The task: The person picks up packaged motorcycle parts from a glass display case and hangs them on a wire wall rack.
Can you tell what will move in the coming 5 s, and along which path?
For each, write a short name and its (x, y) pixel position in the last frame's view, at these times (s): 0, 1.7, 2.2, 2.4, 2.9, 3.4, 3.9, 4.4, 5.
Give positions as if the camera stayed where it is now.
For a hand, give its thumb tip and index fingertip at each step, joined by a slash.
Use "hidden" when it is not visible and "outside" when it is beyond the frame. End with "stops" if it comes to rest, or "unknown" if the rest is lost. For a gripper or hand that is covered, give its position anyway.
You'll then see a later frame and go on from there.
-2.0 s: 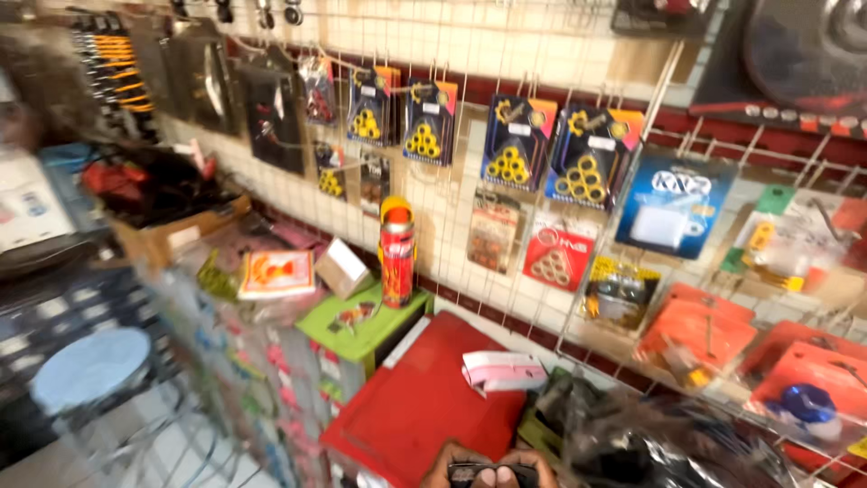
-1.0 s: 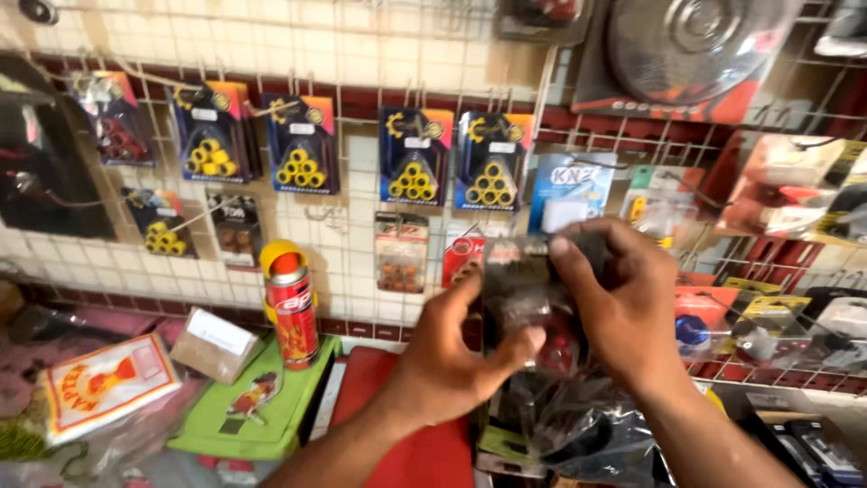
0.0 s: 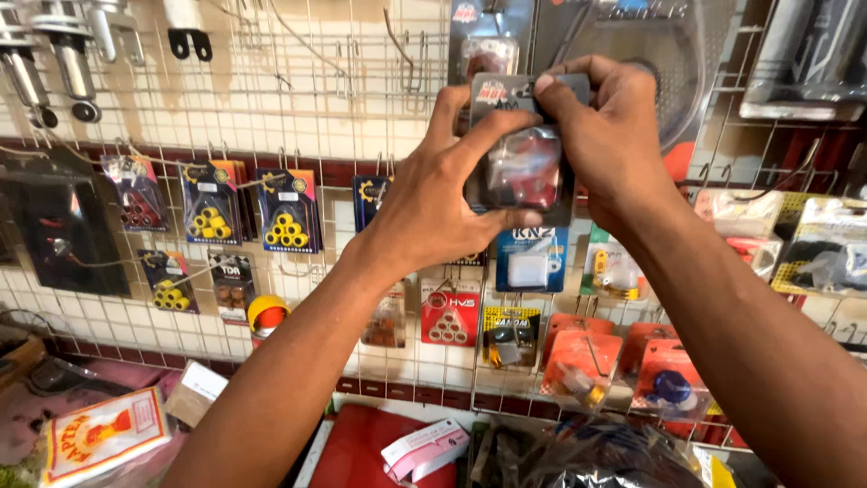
black blister pack with red part: (524, 152) hidden (495, 56) (493, 62) (497, 60) (505, 66) (496, 81) (475, 101) (475, 101)

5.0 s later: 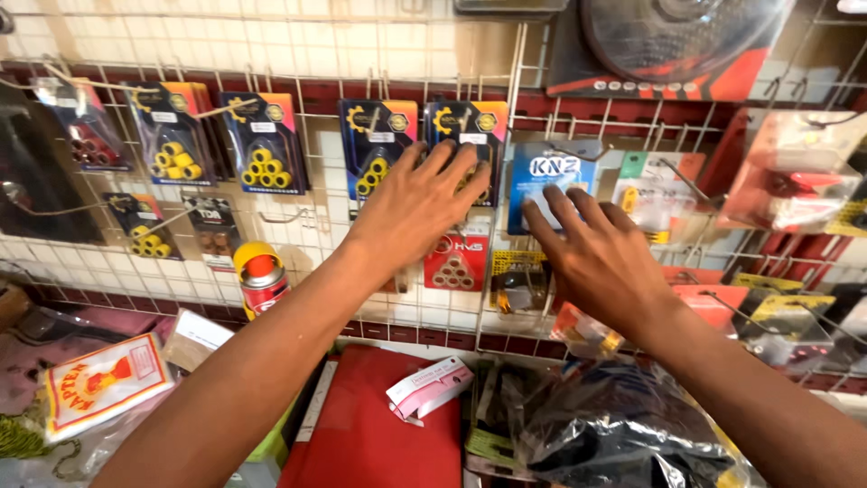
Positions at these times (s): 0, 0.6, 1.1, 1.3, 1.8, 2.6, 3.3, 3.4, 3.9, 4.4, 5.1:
left hand: (440, 205)/(474, 168) (450, 200)/(479, 175) (444, 202)/(483, 167) (436, 209)/(473, 163) (409, 313)/(420, 257) outside/(391, 427) outside outside outside unknown
right hand: (562, 248)/(536, 201) (552, 231)/(530, 188) (555, 233)/(530, 184) (538, 258)/(533, 193) (514, 337)/(514, 277) outside/(409, 441) outside outside outside unknown

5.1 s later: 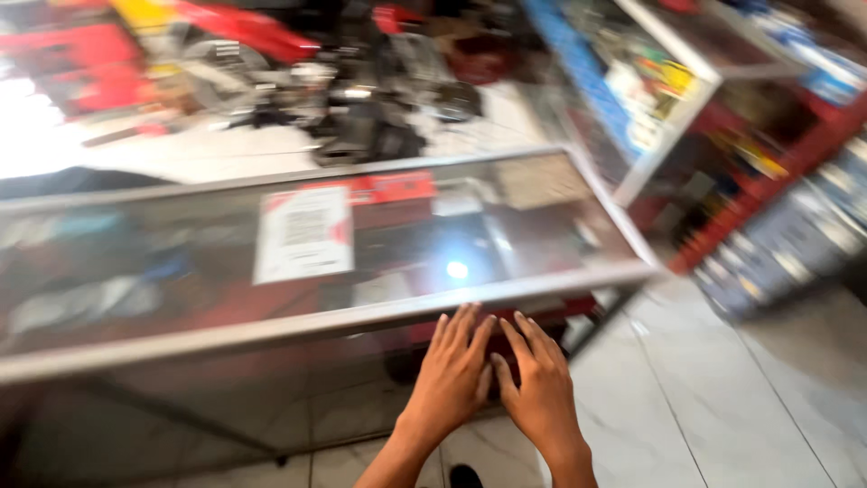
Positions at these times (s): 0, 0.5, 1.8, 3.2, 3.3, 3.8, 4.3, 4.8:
left hand: (487, 368)/(490, 320) (416, 361)/(398, 319) outside outside outside outside outside outside
right hand: (498, 359)/(508, 322) (422, 348)/(414, 317) outside outside outside outside outside outside

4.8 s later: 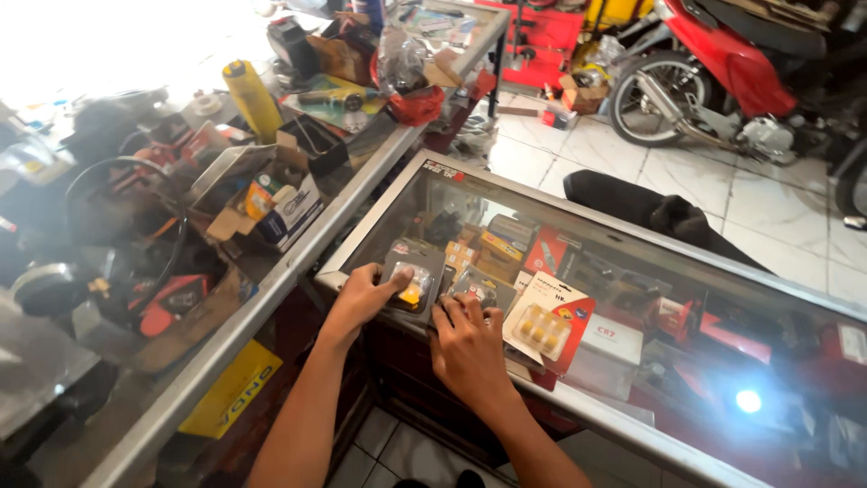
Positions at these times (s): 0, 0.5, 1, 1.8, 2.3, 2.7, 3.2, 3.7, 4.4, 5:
black blister pack with gold and silver part: (410, 278) (418, 292) (542, 424) outside outside outside outside outside hidden hidden
left hand: (409, 271)/(396, 279) (399, 277)/(407, 273) (528, 441)/(526, 352) outside outside outside outside outside unknown
right hand: (434, 338)/(437, 306) (411, 331)/(448, 282) (517, 456)/(598, 435) outside outside outside outside outside unknown

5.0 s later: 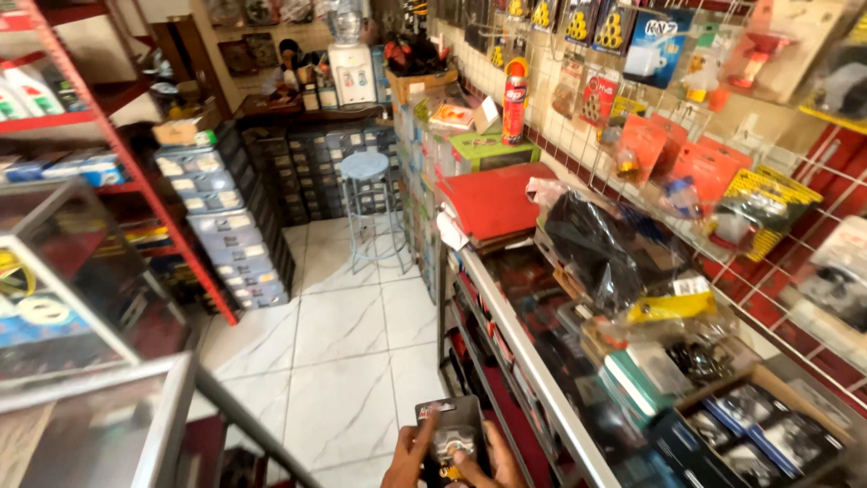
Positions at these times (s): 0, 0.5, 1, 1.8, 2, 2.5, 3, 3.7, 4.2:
black blister pack with gold and silver part: (452, 442) (394, 312) (371, 257) (412, 195) (418, 182) (421, 154) (428, 136) (449, 132) (469, 129)
left hand: (451, 471)/(429, 410) (396, 337)/(392, 292) (376, 276)/(374, 239) (416, 205)/(417, 180) (421, 196)/(422, 169) (418, 167)/(423, 142) (416, 135)/(423, 115) (453, 113)/(460, 113) (479, 112)/(482, 111)
right hand: (458, 453)/(462, 418) (419, 318)/(432, 313) (386, 259)/(389, 256) (426, 197)/(432, 195) (428, 184)/(443, 176) (426, 159)/(431, 156) (434, 145)/(438, 143) (434, 146)/(455, 132) (452, 142)/(474, 127)

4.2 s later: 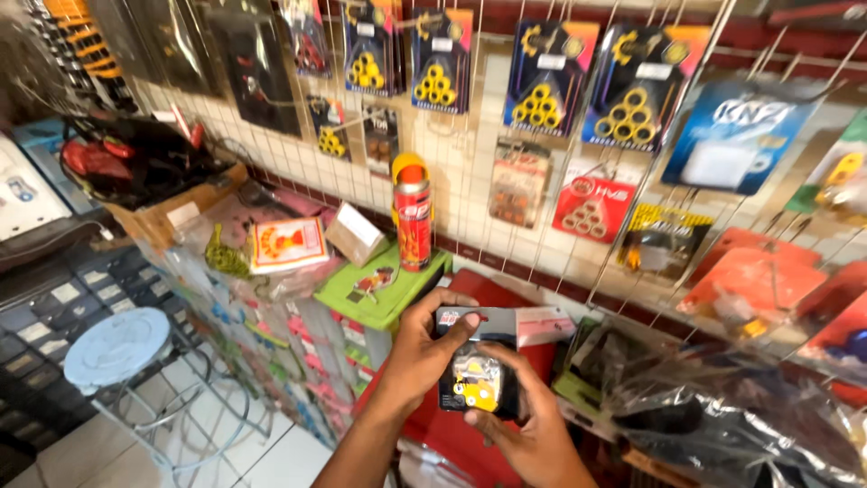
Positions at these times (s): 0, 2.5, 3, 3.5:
black blister pack with gold and silver part: (477, 363) outside outside outside
left hand: (476, 318)/(474, 309) outside outside outside
right hand: (466, 416)/(479, 350) outside outside outside

